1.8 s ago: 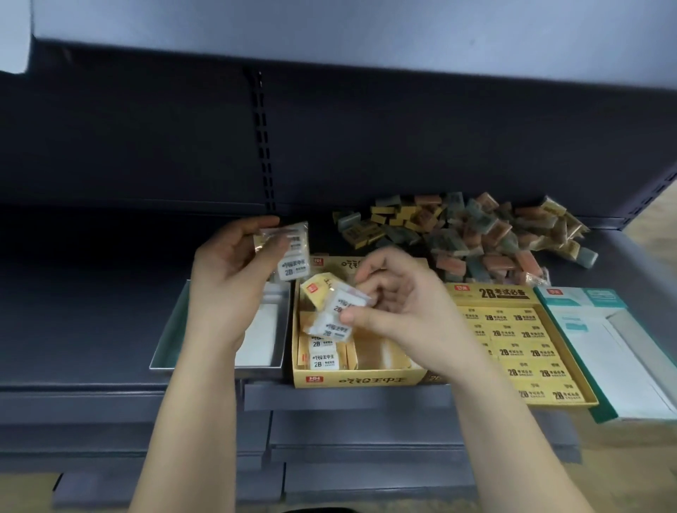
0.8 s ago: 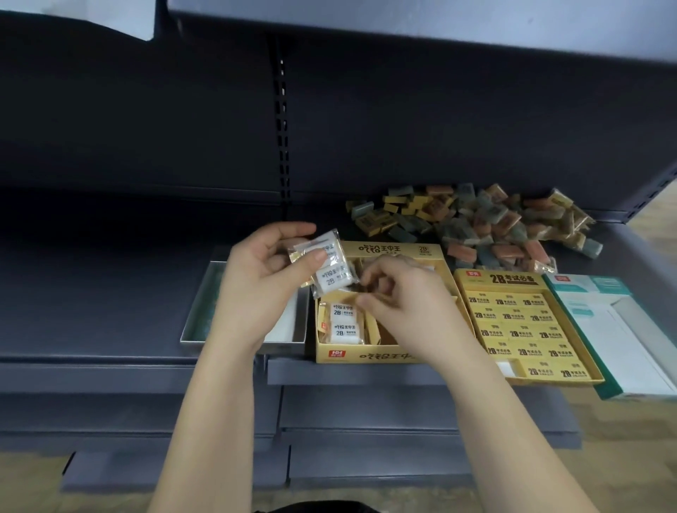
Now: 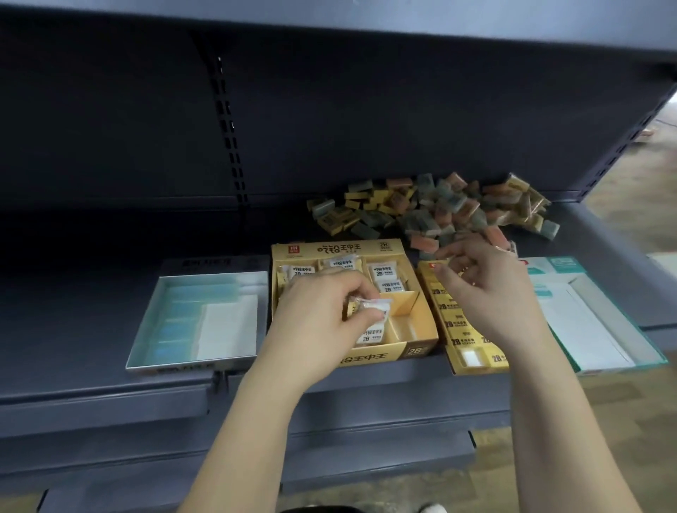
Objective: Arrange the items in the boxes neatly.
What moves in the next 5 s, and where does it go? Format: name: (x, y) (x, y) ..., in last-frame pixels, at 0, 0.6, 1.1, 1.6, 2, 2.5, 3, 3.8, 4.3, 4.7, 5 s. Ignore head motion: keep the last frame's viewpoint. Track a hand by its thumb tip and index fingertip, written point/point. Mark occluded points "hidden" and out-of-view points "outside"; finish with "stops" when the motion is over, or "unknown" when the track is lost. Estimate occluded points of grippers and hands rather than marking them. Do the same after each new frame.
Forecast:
wrapped white and yellow 2B eraser: (369, 320) (365, 330) (357, 332) stops
wrapped white and yellow 2B eraser: hidden hidden hidden hidden hidden hidden (529, 214) (579, 219) (587, 231) (592, 230) (593, 229)
wrapped white and yellow 2B eraser: hidden hidden hidden hidden hidden hidden hidden hidden hidden (525, 206) (538, 201)
left hand: (384, 307)/(381, 299) (382, 318)/(376, 309) (365, 302)/(361, 284) (464, 253)/(461, 241) (533, 242)/(527, 238) (542, 249)/(536, 242) (539, 250)/(541, 246) (553, 229)/(549, 223) (544, 238)/(526, 210) (520, 216)/(515, 200) (539, 207)/(534, 190)
right hand: (437, 263)/(436, 256) (427, 264)/(424, 257) (439, 256)/(435, 250) (526, 240)/(519, 234) (561, 224)/(557, 225) (523, 189)/(520, 197) (528, 203)/(523, 209) (588, 220)/(585, 224) (594, 237)/(593, 231) stops

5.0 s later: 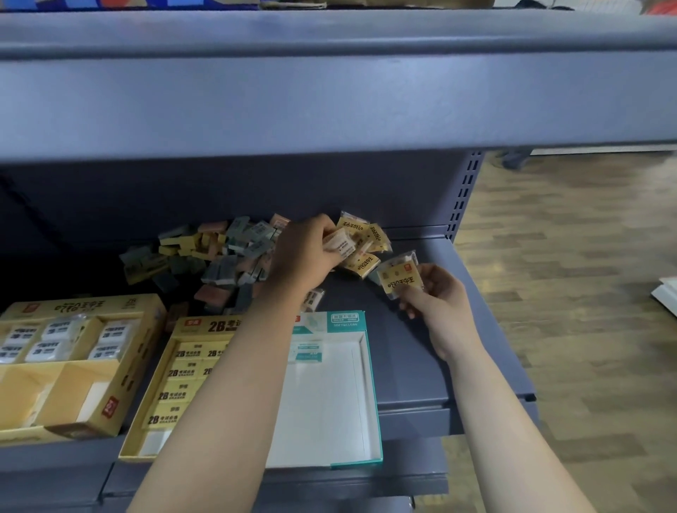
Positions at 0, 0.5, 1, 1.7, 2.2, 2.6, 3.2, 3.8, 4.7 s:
wrapped white and yellow 2B eraser: (400, 276) (395, 279) (386, 291) (358, 288) (256, 295) (93, 336) (76, 397) (90, 398) (90, 398)
wrapped white and yellow 2B eraser: (340, 244) (328, 279) (307, 287) (265, 294) (162, 290) (17, 315) outside outside (49, 399)
left hand: (339, 252)/(335, 233) (316, 265)/(329, 265) (318, 291)/(301, 252) (269, 294)/(259, 270) (168, 289)/(152, 277) (23, 309)/outside outside (1, 366)/outside (45, 397)/(47, 377)
right hand: (399, 289)/(403, 277) (396, 285)/(400, 290) (382, 307)/(397, 267) (364, 285)/(368, 268) (258, 299)/(253, 274) (99, 338)/(93, 313) (66, 385)/(67, 381) (88, 369)/(87, 363) (154, 327)/(153, 320)

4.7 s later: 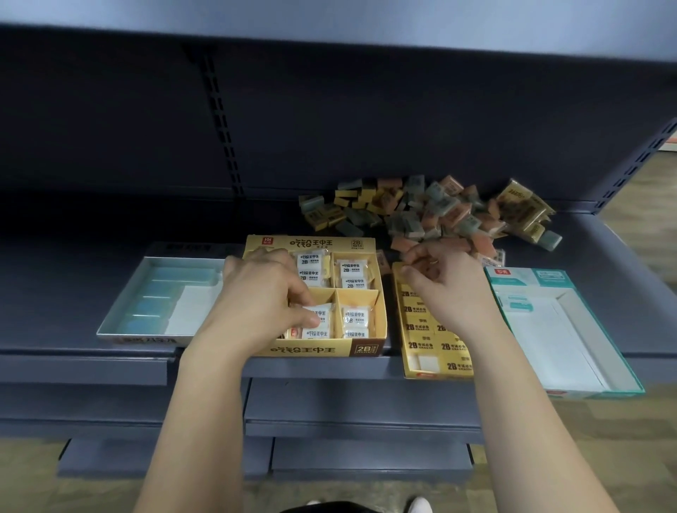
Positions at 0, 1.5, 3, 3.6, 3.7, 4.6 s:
wrapped white and yellow 2B eraser: hidden hidden (606, 231) (612, 237) (611, 240) (567, 238)
wrapped white and yellow 2B eraser: hidden hidden (541, 229) (538, 223) (539, 217) (522, 228)
left hand: (327, 317)/(319, 300) (512, 246)/(521, 243) (547, 249)/(533, 222) (537, 237)/(528, 220) (538, 229)/(528, 219) (533, 232)/(524, 219)
right hand: (404, 266)/(403, 260) (556, 221)/(552, 230) (593, 236)/(596, 226) (608, 238)/(617, 252) (603, 240)/(613, 248) (564, 253)/(573, 233)

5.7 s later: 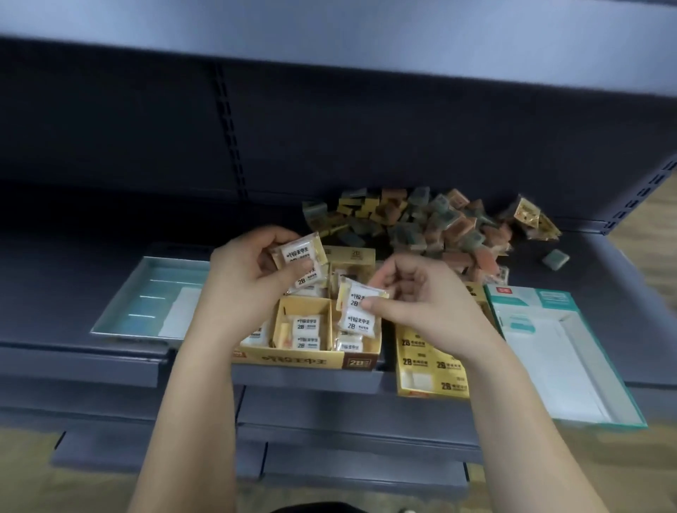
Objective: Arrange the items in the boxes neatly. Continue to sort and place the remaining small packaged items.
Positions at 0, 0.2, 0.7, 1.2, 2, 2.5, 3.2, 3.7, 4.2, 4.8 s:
wrapped white and yellow 2B eraser: (359, 308) (350, 329) (347, 333) stops
wrapped white and yellow 2B eraser: (303, 262) (295, 268) (296, 278) (298, 290) (302, 329) stops
wrapped white and yellow 2B eraser: hidden hidden hidden hidden hidden hidden (545, 212) (528, 212) (519, 211) (623, 259)
left hand: (310, 258)/(307, 244) (304, 267)/(300, 252) (305, 277)/(301, 261) (305, 290)/(311, 267) (315, 334)/(314, 305) (359, 292)/(347, 262) (490, 261)/(479, 253) (504, 262)/(497, 254) (513, 253)/(501, 240) (549, 231)/(548, 227)
right hand: (359, 306)/(369, 292) (348, 329)/(358, 315) (345, 331)/(349, 324) (349, 321)/(353, 307) (391, 270)/(389, 265) (431, 270)/(424, 266) (558, 244)/(554, 260) (527, 209)/(526, 209) (515, 210)/(523, 221) (614, 251)/(631, 273)

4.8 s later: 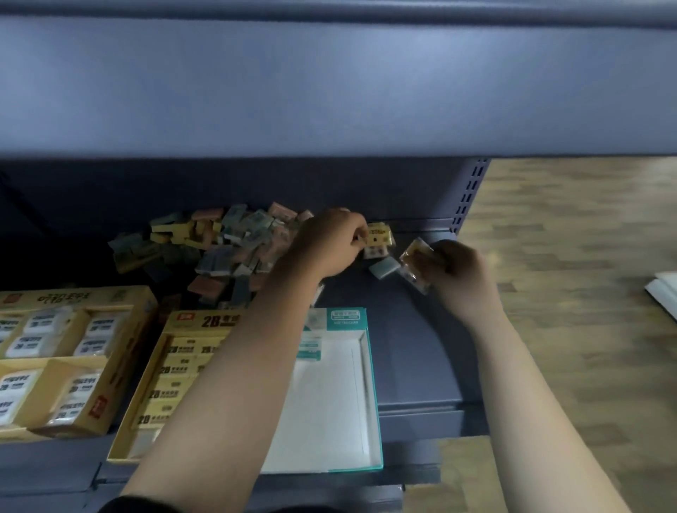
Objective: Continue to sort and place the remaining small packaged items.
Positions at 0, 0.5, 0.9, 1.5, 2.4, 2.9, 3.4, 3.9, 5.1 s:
wrapped white and yellow 2B eraser: (418, 263) (433, 282) (424, 278) (397, 270) (364, 296) (307, 303) (174, 335) (42, 390) (69, 391)
wrapped white and yellow 2B eraser: (377, 239) (382, 241) (381, 242) (343, 254) (297, 293) (229, 318) (74, 325) outside outside
left hand: (360, 239)/(365, 233) (375, 245)/(374, 231) (379, 252)/(375, 227) (320, 244)/(351, 248) (300, 286)/(296, 279) (228, 306)/(216, 304) (91, 313)/(74, 296) outside outside
right hand: (413, 255)/(437, 276) (427, 273)/(447, 291) (419, 274)/(437, 270) (398, 276)/(397, 272) (370, 300)/(375, 275) (308, 297)/(313, 282) (178, 327)/(187, 315) (40, 379)/(43, 362) (120, 349)/(109, 344)

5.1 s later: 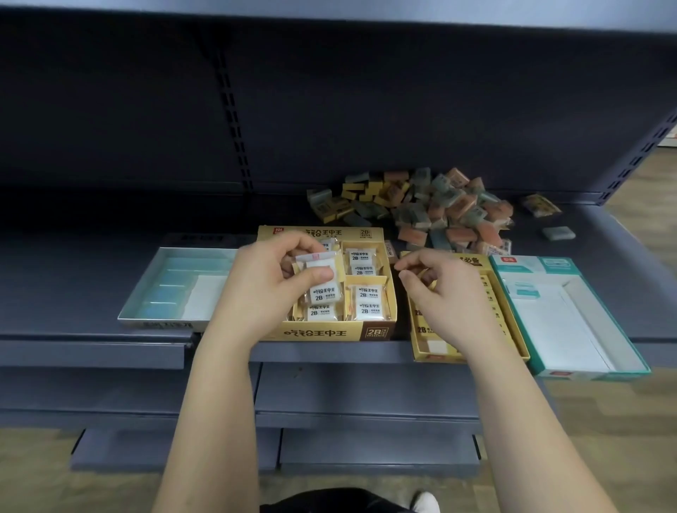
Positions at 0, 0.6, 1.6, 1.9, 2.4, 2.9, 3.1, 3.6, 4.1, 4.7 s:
wrapped white and yellow 2B eraser: (318, 277) (323, 298) stops
wrapped white and yellow 2B eraser: (540, 205) (540, 205) (540, 205) (540, 205) (540, 205) (540, 205) (540, 205) (539, 205) (576, 216) (600, 226)
left hand: (331, 272)/(330, 257) (335, 295)/(327, 278) (344, 293)/(334, 255) (352, 245)/(357, 246) (446, 232)/(446, 229) (505, 229)/(498, 229) (509, 229)/(504, 227) (513, 226)/(509, 226) (533, 205)/(527, 205) (518, 224)/(519, 215)
right hand: (403, 272)/(394, 268) (407, 269)/(399, 265) (404, 270)/(396, 265) (420, 265)/(413, 262) (520, 244)/(508, 239) (567, 217)/(557, 224) (572, 207)/(564, 214) (548, 205)/(546, 212) (568, 230)/(569, 217) (585, 232)/(616, 234)

